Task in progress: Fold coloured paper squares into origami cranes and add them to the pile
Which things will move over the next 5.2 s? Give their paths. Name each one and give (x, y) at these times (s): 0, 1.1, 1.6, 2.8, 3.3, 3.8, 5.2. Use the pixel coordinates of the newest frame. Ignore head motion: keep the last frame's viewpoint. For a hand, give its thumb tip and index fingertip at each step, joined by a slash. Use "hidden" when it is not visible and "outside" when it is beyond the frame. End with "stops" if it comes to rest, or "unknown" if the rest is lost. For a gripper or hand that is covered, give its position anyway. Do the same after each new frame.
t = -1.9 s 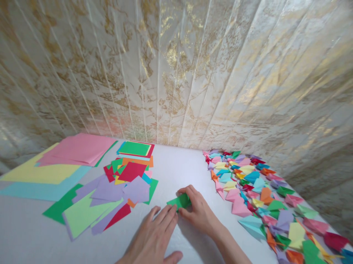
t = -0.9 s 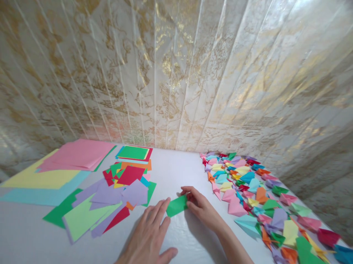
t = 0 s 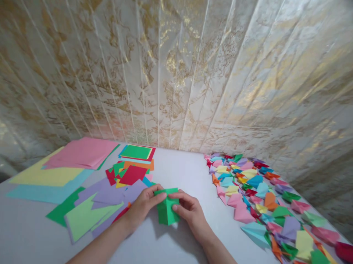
small green origami paper: (168, 206) (171, 208) (168, 203) (174, 194) (170, 205) (170, 203) (175, 208)
left hand: (168, 194)/(163, 198) (171, 199)/(170, 201) (168, 197)/(168, 201) (166, 198)/(167, 202) (169, 198)/(169, 204) (172, 204)/(167, 212) (162, 225)/(179, 214)
right hand: (174, 206)/(170, 198) (175, 201)/(172, 204) (174, 200)/(173, 200) (176, 200)/(173, 197) (174, 201)/(174, 200) (174, 199)/(174, 200) (186, 211)/(178, 214)

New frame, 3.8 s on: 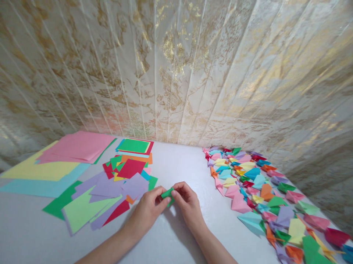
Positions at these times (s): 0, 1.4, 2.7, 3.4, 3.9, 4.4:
left hand: (171, 196)/(166, 203) (161, 216)/(177, 206) (162, 220)/(175, 210) (165, 219)/(176, 208) (162, 219)/(174, 212) (160, 223)/(174, 210)
right hand: (172, 191)/(173, 192) (184, 203)/(176, 206) (176, 198)/(176, 200) (177, 201)/(176, 194) (182, 194)/(178, 188) (176, 203)/(174, 191)

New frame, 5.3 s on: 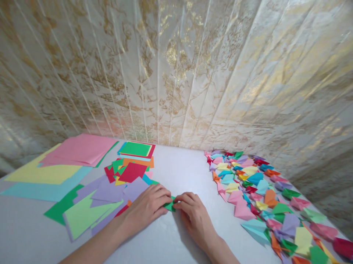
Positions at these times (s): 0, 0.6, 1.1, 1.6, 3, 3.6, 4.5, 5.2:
small green origami paper: (170, 204) (171, 204) (171, 203) (171, 203) (171, 203) (159, 228) (174, 207) (174, 207)
left hand: (169, 210)/(174, 206) (169, 201)/(169, 205) (169, 200)/(168, 204) (169, 200)/(167, 203) (165, 200)/(174, 195) (164, 202)/(168, 206) (172, 206)/(171, 204) (167, 213)/(175, 217)
right hand: (184, 209)/(170, 210) (182, 215)/(168, 213) (182, 215)/(170, 213) (181, 217)/(171, 213) (182, 214)/(176, 221) (176, 229)/(168, 210) (183, 210)/(180, 216) (179, 214)/(176, 215)

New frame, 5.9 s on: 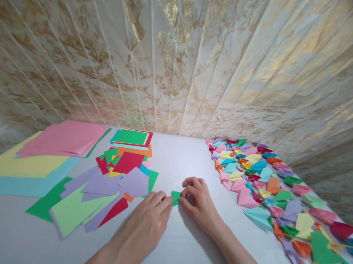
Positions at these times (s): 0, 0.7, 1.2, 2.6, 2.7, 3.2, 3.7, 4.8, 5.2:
left hand: (167, 211)/(174, 211) (167, 214)/(177, 210) (164, 215)/(176, 209) (170, 218)/(182, 199) (170, 218)/(183, 200) (168, 216)/(182, 200) (173, 203)/(179, 199) (170, 191)/(172, 197) (171, 192)/(176, 194)
right hand: (182, 198)/(182, 201) (183, 197)/(182, 201) (184, 199)/(181, 192) (185, 199)/(183, 194) (183, 202)/(182, 195) (185, 204)/(178, 199) (184, 198)/(175, 197) (183, 196)/(182, 198) (185, 197)/(180, 195)

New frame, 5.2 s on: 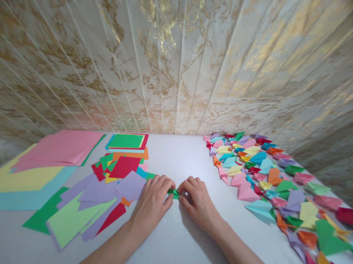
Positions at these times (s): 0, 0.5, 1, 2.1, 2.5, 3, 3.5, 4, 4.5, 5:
small green origami paper: (174, 194) (173, 194) (174, 195) (172, 192) (173, 193) (171, 194) (172, 194) (173, 184) (173, 186) (173, 187)
left hand: (169, 193)/(174, 194) (167, 193)/(174, 194) (167, 194)/(174, 194) (170, 193)/(170, 197) (169, 187)/(171, 188) (172, 197)/(174, 195) (172, 200)/(173, 193) (168, 182)/(167, 187) (168, 182)/(174, 183) (167, 188)/(176, 189)
right hand: (184, 196)/(178, 195) (181, 199)/(172, 201) (181, 200)/(170, 202) (178, 197)/(175, 197) (172, 192)/(177, 192) (176, 193)/(179, 193) (178, 193)/(182, 192) (176, 183)/(175, 184) (181, 188)/(172, 188) (180, 185)/(176, 188)

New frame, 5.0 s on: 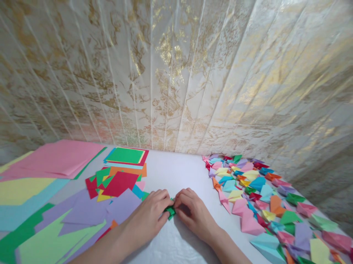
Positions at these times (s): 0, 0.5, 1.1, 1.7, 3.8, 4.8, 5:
small green origami paper: (171, 211) (175, 208) (170, 208) (170, 207) (169, 201) (173, 206) (172, 204)
left hand: (164, 212)/(174, 214) (172, 200)/(173, 206) (166, 200)/(171, 204) (173, 198)/(172, 203) (197, 252)/(204, 247) (163, 239)/(170, 213) (160, 238)/(174, 212)
right hand: (180, 209)/(175, 212) (184, 203)/(177, 204) (174, 205)/(173, 202) (172, 204)/(174, 201) (177, 202)/(169, 199) (175, 201)/(168, 203) (175, 201)/(168, 197)

